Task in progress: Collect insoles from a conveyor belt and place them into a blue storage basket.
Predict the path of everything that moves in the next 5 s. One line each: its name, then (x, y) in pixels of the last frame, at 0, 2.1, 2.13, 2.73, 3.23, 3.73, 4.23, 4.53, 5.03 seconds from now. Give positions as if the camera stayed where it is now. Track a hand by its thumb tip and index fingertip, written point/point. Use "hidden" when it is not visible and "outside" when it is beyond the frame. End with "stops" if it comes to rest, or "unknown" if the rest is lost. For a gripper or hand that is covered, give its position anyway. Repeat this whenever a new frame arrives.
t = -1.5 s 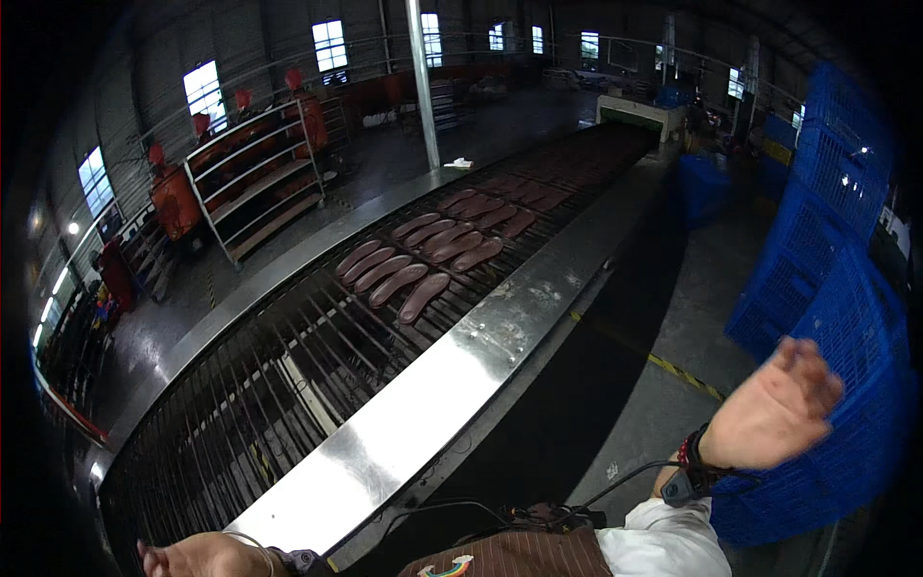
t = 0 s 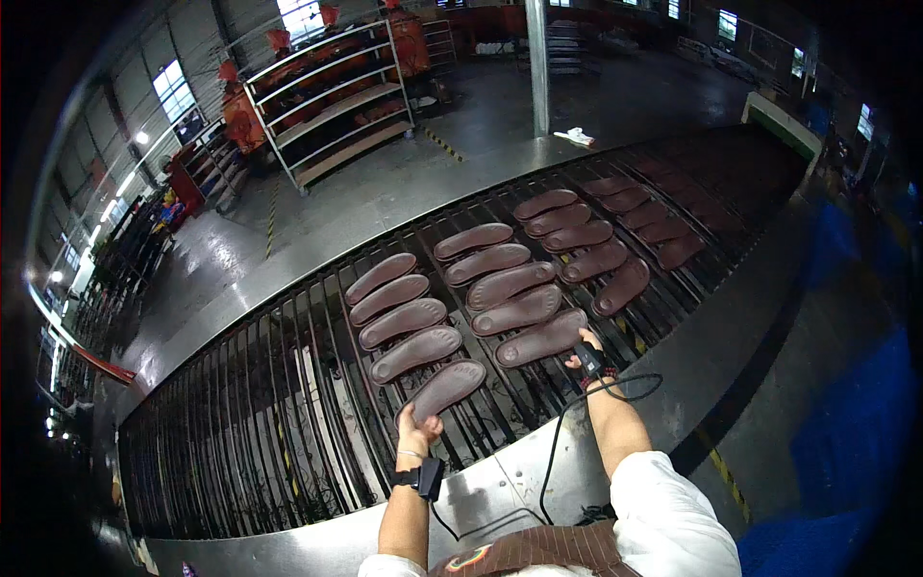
stack of brown insoles: (446, 391) (383, 290) (385, 290) (379, 258) (396, 375) outside outside outside outside
stack of brown insoles: (542, 339) (490, 271) (491, 270) (473, 236) (465, 334) (456, 519) outside outside outside
left hand: (410, 403)/(423, 413) (392, 295)/(392, 312) (394, 296)/(392, 313) (386, 261)/(376, 294) (403, 396)/(395, 389) outside/(449, 576) outside outside outside
right hand: (579, 326)/(578, 333) (503, 257)/(508, 268) (504, 257)/(507, 268) (487, 224)/(499, 243) (468, 306)/(462, 307) (444, 501)/(444, 506) outside outside outside

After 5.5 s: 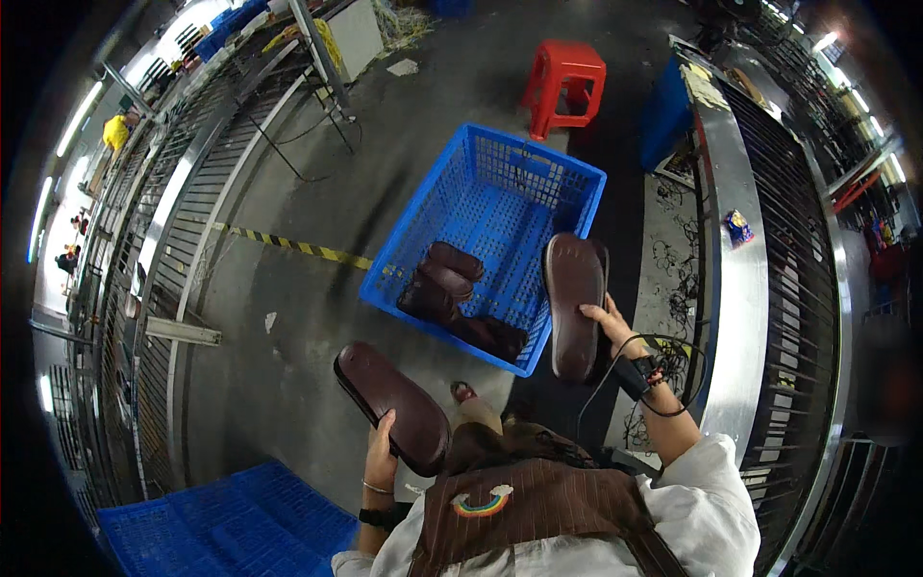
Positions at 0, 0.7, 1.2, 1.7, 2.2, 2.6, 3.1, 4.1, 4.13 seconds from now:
stack of brown insoles: (392, 407) (494, 292) (508, 316) (496, 319) (498, 300) (498, 300) (498, 300) hidden hidden
stack of brown insoles: (574, 306) (536, 269) (520, 287) (506, 295) (505, 296) (505, 296) (505, 296) hidden hidden
left hand: (402, 427)/(398, 406) (491, 297)/(500, 302) (512, 323)/(517, 328) (501, 341)/(499, 340) (453, 295)/(450, 297) (473, 240)/(472, 229) (629, 262)/(629, 233) (854, 310)/(844, 332) (856, 292)/(848, 310)
right hand: (585, 310)/(597, 293) (531, 262)/(544, 256) (521, 285)/(519, 275) (508, 300)/(514, 284) (542, 241)/(539, 237) (667, 278)/(668, 270) (776, 433)/(766, 428) (841, 412)/(835, 394) (843, 400)/(837, 383)

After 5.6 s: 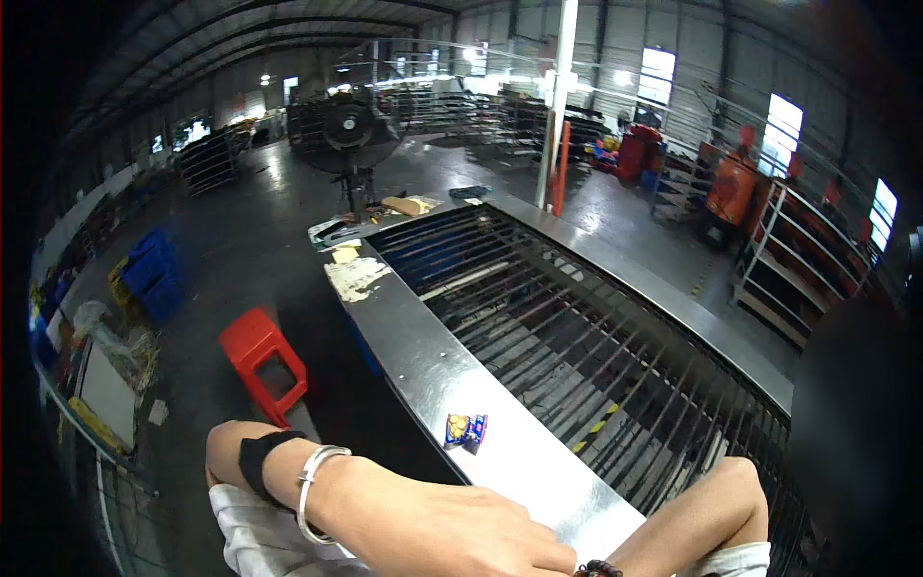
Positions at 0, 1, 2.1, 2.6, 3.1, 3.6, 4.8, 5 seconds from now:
blue snack packet: (464, 431) (464, 431) (489, 459) (483, 456) (486, 463) (487, 459) (496, 470) (483, 460)
left hand: outside (427, 401)/(419, 396) (478, 448)/(472, 446) (473, 449)/(485, 448) (479, 460)/(489, 454) (479, 454)/(489, 451) (489, 458)/(497, 457) (481, 452)/(486, 448)
right hand: outside (596, 459)/(588, 449) (502, 462)/(501, 457) (493, 459)/(498, 447) (495, 460)/(503, 454) (497, 456)/(504, 451) (500, 463)/(503, 461) (490, 455)/(494, 456)

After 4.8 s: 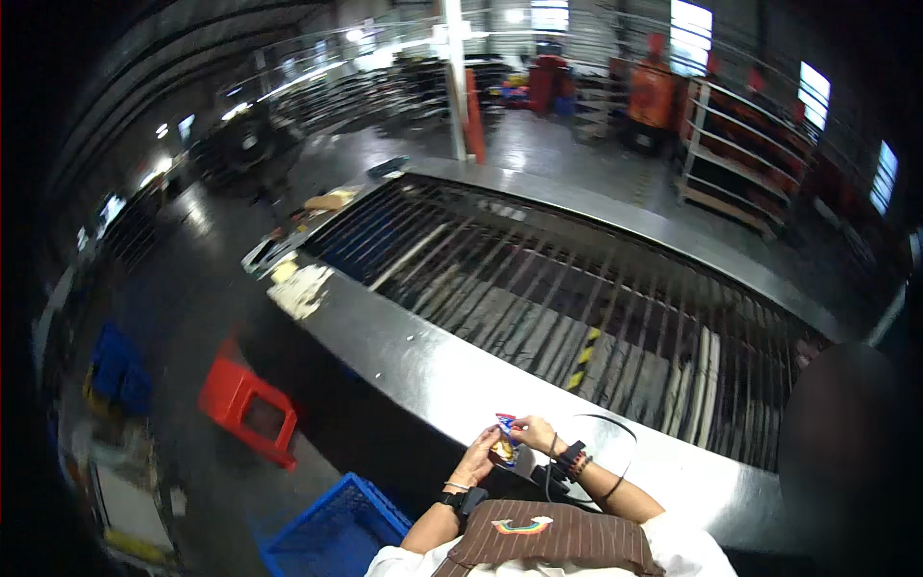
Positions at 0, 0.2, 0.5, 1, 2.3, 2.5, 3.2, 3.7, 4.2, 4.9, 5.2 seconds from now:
blue snack packet: (506, 440) (495, 435) (498, 436) (493, 440) (502, 421) (511, 412) (511, 427) (509, 423) (468, 412) stops
small yellow cracker: hidden hidden hidden hidden hidden hidden (518, 416) (537, 394) hidden hidden hidden
left hand: (495, 431)/(503, 427) (485, 428)/(488, 421) (486, 425)/(491, 418) (486, 429)/(493, 424) (499, 437)/(503, 424) (502, 423)/(508, 415) (497, 428)/(509, 424) (494, 423)/(505, 418) (463, 418)/(474, 414) (456, 412)/(465, 410) (455, 412)/(461, 409)
right hand: (508, 432)/(510, 428) (495, 428)/(499, 427) (497, 427)/(501, 426) (488, 431)/(491, 430) (501, 423)/(501, 415) (519, 420)/(522, 410) (519, 421)/(518, 414) (547, 392)/(539, 390) (680, 573)/(621, 576) (679, 424)/(631, 482) (703, 422)/(657, 471)

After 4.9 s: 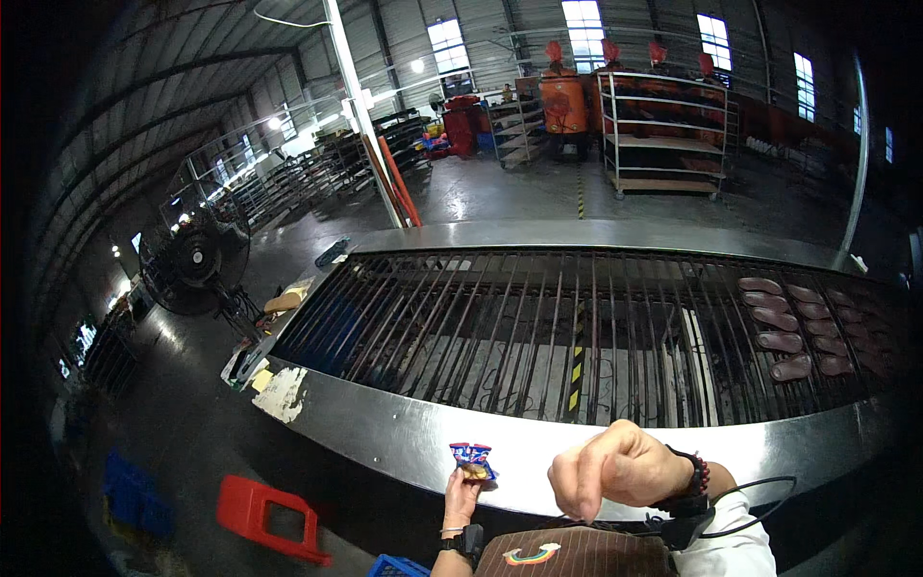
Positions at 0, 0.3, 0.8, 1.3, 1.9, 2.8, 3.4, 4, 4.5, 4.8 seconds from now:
blue snack packet: (472, 463) (473, 463) (466, 460) (448, 451) (455, 453) hidden hidden hidden (562, 464) hidden
single brown insole: (792, 368) (792, 368) (792, 368) (792, 368) (792, 368) (792, 368) (792, 368) (792, 368) (792, 368) (752, 364)
left hand: (458, 470)/(466, 466) (457, 469)/(462, 465) (455, 465)/(463, 463) (435, 450)/(444, 451) (432, 448)/(442, 452) (541, 439)/(562, 440) (652, 475)/(668, 473) (748, 326)/(754, 325) (705, 357)/(699, 367) (710, 388)/(701, 407)
right hand: (618, 460)/(589, 518) (663, 437)/(636, 490) (579, 545)/(579, 543) (514, 535)/(502, 527) (524, 538)/(514, 532) (520, 485)/(511, 478) (693, 525)/(676, 517) (859, 385)/(850, 389) (846, 375)/(836, 385) (807, 382)/(797, 397)

